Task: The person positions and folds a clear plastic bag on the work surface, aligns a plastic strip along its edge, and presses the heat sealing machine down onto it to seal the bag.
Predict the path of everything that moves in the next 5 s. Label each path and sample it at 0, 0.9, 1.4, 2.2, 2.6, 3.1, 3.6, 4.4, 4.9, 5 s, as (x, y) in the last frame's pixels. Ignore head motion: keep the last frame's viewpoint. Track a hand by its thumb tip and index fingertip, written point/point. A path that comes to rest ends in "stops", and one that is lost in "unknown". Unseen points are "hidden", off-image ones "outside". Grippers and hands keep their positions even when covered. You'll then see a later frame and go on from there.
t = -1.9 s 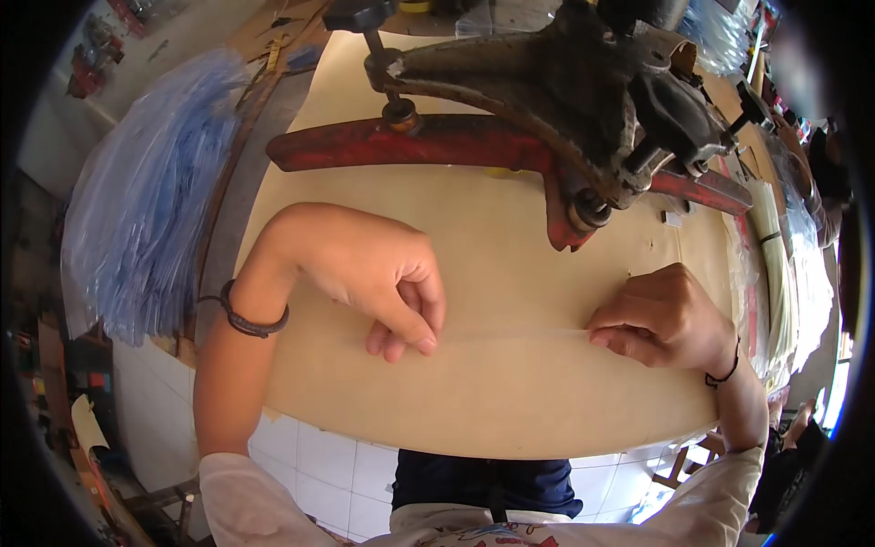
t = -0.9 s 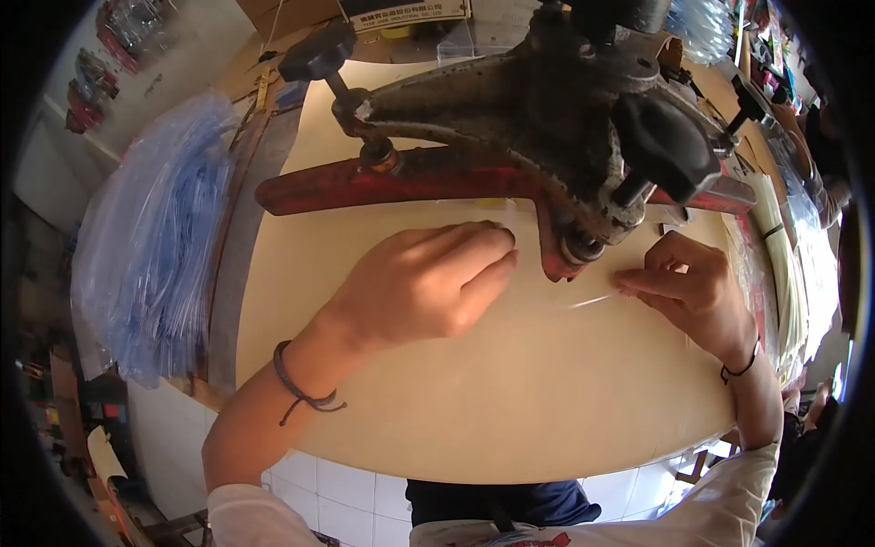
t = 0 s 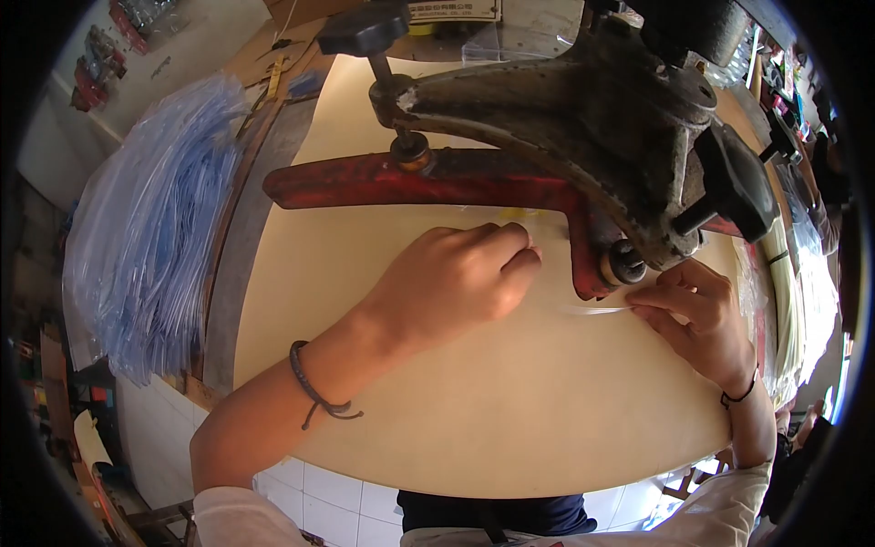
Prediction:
clear plastic bag: (571, 294) (567, 293) (568, 292) (569, 292) (567, 291) (567, 290) (615, 287) (628, 268) (623, 279) (626, 280)
left hand: (501, 265)/(520, 254) (503, 267)/(521, 255) (503, 270)/(521, 258) (505, 269)/(525, 255) (504, 271)/(525, 255) (506, 267)/(527, 256) (530, 271)/(519, 220) (497, 288)/(519, 222) stops
right hand: (646, 313)/(639, 297) (646, 315)/(638, 301) (646, 316)/(638, 303) (645, 316)/(640, 301) (644, 316)/(639, 302) (648, 315)/(641, 301) (663, 315)/(658, 299) (678, 287)/(670, 272) (666, 279)/(660, 269) (667, 278)/(663, 266)

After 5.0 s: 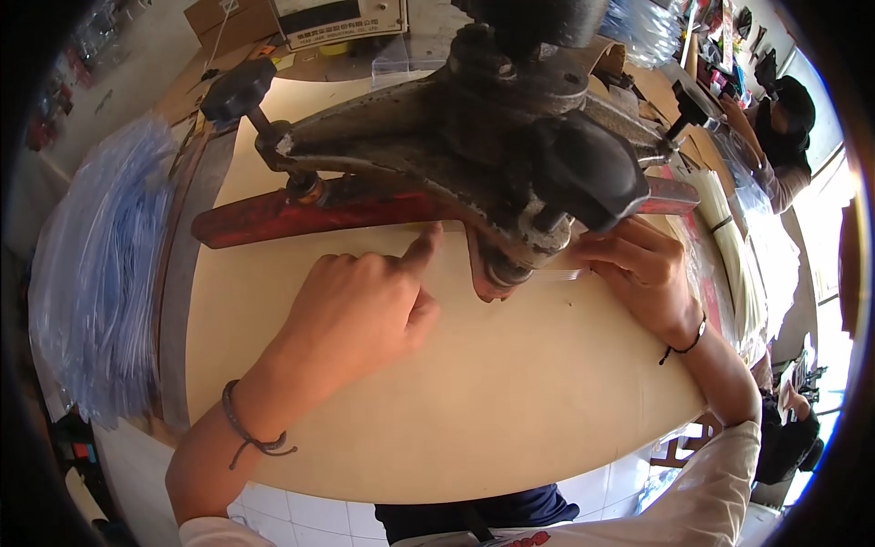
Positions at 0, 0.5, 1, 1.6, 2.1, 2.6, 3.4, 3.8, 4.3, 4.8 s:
clear plastic bag: (541, 273) (542, 269) (553, 268) (536, 245) (544, 258) stops
left hand: (406, 297)/(420, 236) (406, 298)/(419, 233) (413, 297)/(424, 231) (415, 287)/(425, 222) (361, 442)/(355, 403) (430, 463)/(396, 433) unknown
right hand: (591, 264)/(582, 253) (590, 259)/(582, 248) (593, 257)/(585, 246) (592, 283)/(585, 267) (616, 452)/(627, 424) (476, 439)/(492, 396) (492, 417)/(511, 379) (492, 421)/(512, 385) stops

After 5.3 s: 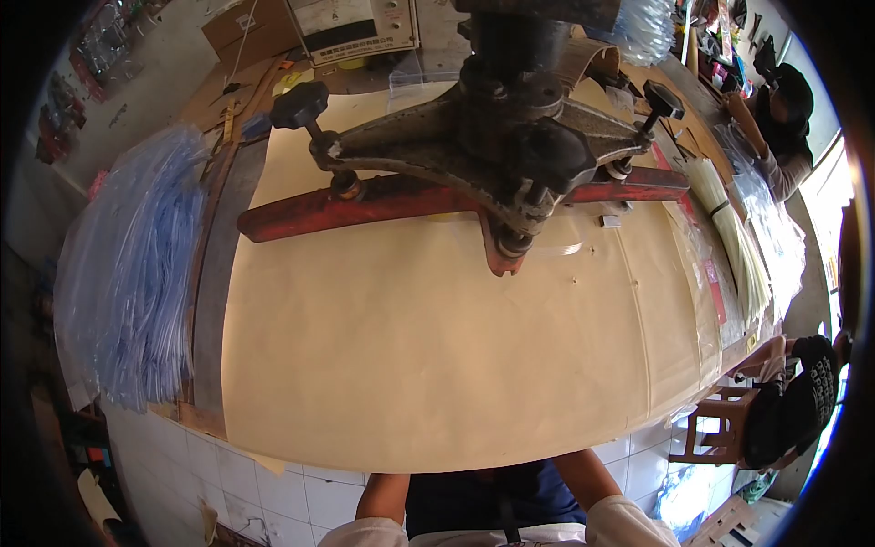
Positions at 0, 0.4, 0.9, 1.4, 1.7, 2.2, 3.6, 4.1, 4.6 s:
right hand: (513, 407)/(526, 376) (513, 407)/(526, 377) (514, 406)/(526, 378) (513, 404)/(524, 378) (510, 398)/(520, 373) (498, 374)/(506, 350) outside/(492, 546) (496, 425)/(493, 435) (556, 363)/(550, 367)

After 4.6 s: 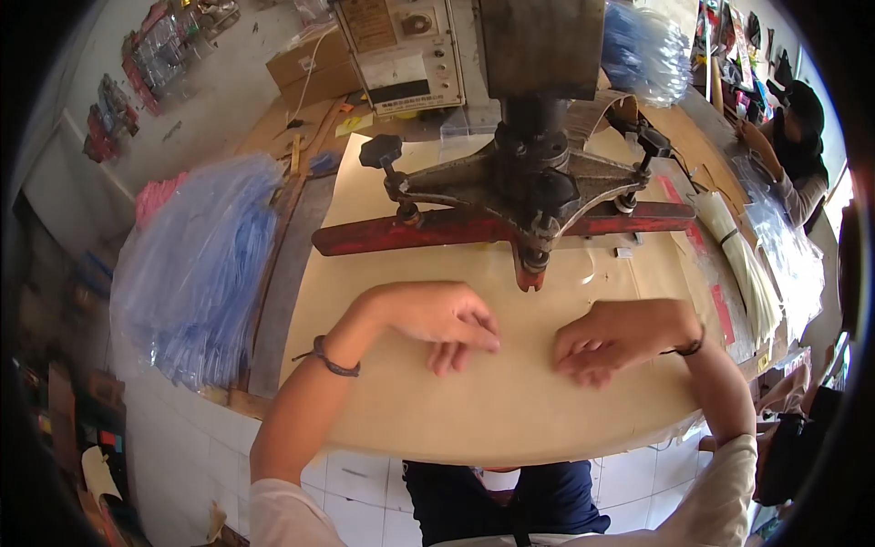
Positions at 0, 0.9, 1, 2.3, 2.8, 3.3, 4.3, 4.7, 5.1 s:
clear plastic bag: (565, 261) (557, 258) (559, 257) (527, 250) (527, 256) (540, 257) (558, 252) (556, 255) (554, 258)
left hand: (497, 342)/(487, 354) (488, 292)/(479, 248) (487, 290)/(478, 247) (484, 284)/(474, 242) (477, 291)/(462, 250) (485, 289)/(481, 246) (466, 263)/(476, 242) (472, 270)/(487, 232) (466, 273)/(495, 231)
right hand: (568, 364)/(565, 371) (592, 314)/(597, 262) (588, 306)/(597, 257) (580, 287)/(603, 261) (594, 283)/(597, 269) (612, 294)/(616, 279) (606, 286)/(611, 230) (588, 288)/(608, 231) (586, 285)/(606, 232)

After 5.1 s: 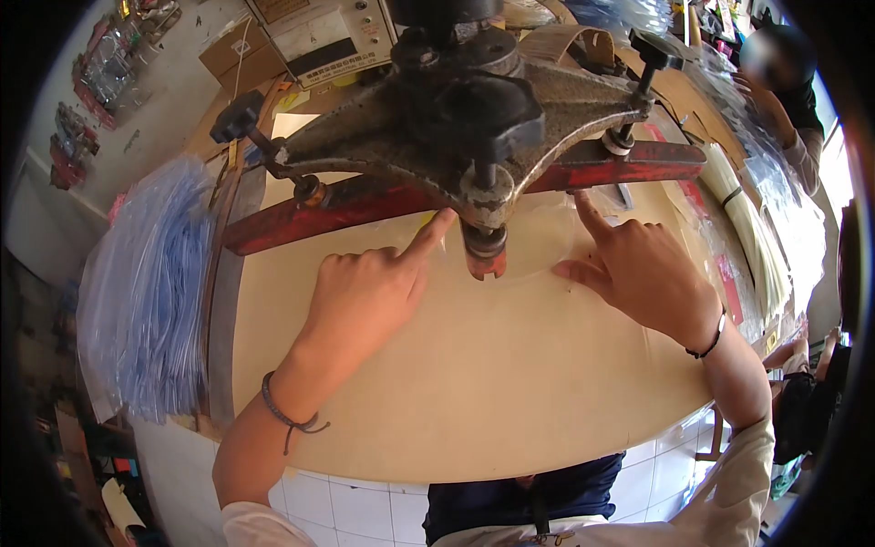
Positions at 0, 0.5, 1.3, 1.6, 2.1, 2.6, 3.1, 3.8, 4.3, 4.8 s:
clear plastic bag: (520, 238) (518, 239) (516, 239) (518, 242) (518, 247) (517, 249) (462, 249) (457, 250) stops
left hand: (411, 265)/(440, 210) (413, 262)/(440, 209) (408, 271)/(441, 208) (409, 273)/(437, 208) (408, 271)/(435, 208) (416, 267)/(416, 231) (394, 256)/(384, 216) (383, 256)/(377, 215) (381, 255)/(373, 216) (379, 247)/(357, 239)
right hand: (565, 269)/(588, 197) (563, 269)/(584, 197) (563, 269)/(574, 204) (561, 270)/(572, 202) (561, 269)/(570, 206) (565, 267)/(557, 202) (562, 269)/(544, 212) (585, 293)/(566, 226) (567, 292)/(567, 225) (551, 298)/(548, 220)

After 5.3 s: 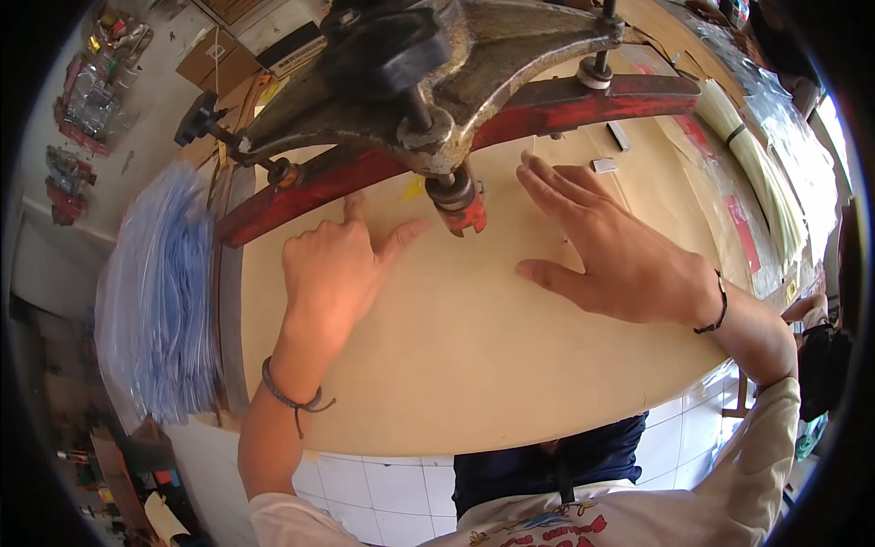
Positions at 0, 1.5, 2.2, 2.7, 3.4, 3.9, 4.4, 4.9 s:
clear plastic bag: (435, 212) (482, 219) (431, 239) (398, 228) (368, 249) (358, 290) (338, 327) (331, 353)
left hand: (416, 228)/(345, 197) (440, 234)/(436, 247) (424, 278)/(397, 284) (441, 295)/(430, 293) (438, 336)/(415, 299) (393, 375)/(364, 305) (427, 412)/(374, 368) (430, 397)/(367, 358)
right hand: (532, 268)/(530, 167) (530, 264)/(526, 170) (529, 265)/(518, 171) (528, 265)/(513, 166) (532, 256)/(505, 157) (529, 273)/(497, 169) (517, 251)/(490, 191) (506, 249)/(488, 191)

